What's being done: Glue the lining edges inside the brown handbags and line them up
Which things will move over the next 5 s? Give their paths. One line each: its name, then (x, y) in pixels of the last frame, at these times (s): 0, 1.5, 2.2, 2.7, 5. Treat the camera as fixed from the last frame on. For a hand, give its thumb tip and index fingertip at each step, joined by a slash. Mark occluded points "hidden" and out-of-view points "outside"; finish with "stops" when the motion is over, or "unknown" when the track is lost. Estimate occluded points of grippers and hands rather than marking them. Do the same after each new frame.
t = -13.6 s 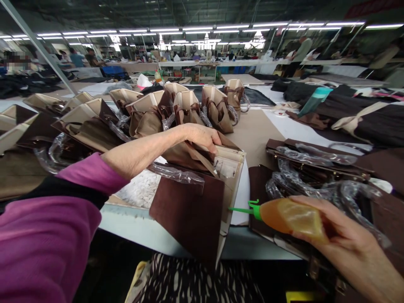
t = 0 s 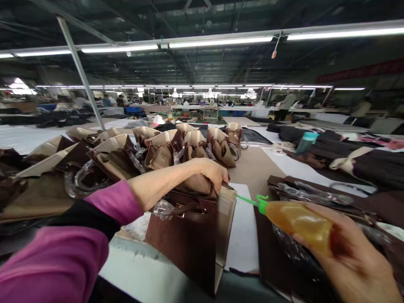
amber glue bottle with green nozzle: (298, 221) (277, 254) (267, 277) (253, 239) (233, 256)
right hand: (300, 233)/(305, 211) (282, 259)/(277, 239) (266, 283)/(266, 261) (254, 242)/(258, 230) (233, 253)/(233, 243)

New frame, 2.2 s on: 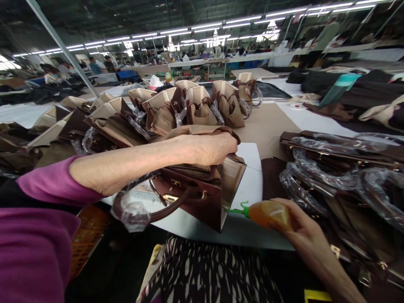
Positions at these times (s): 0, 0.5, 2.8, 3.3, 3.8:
amber glue bottle with green nozzle: (270, 215) (259, 188) (239, 201) (235, 211) (240, 214)
right hand: (268, 219)/(269, 204) (260, 190)/(264, 181) (239, 199)/(238, 191) (234, 211)/(234, 202) (240, 211)/(237, 202)

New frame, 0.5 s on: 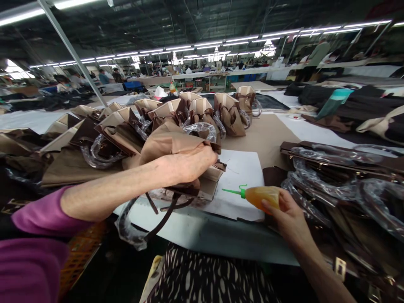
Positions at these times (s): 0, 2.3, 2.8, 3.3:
amber glue bottle with green nozzle: (262, 197) (242, 210) (239, 219) (245, 223)
right hand: (263, 199)/(267, 190) (243, 207)/(242, 200) (238, 219)/(238, 211) (244, 219)/(241, 211)

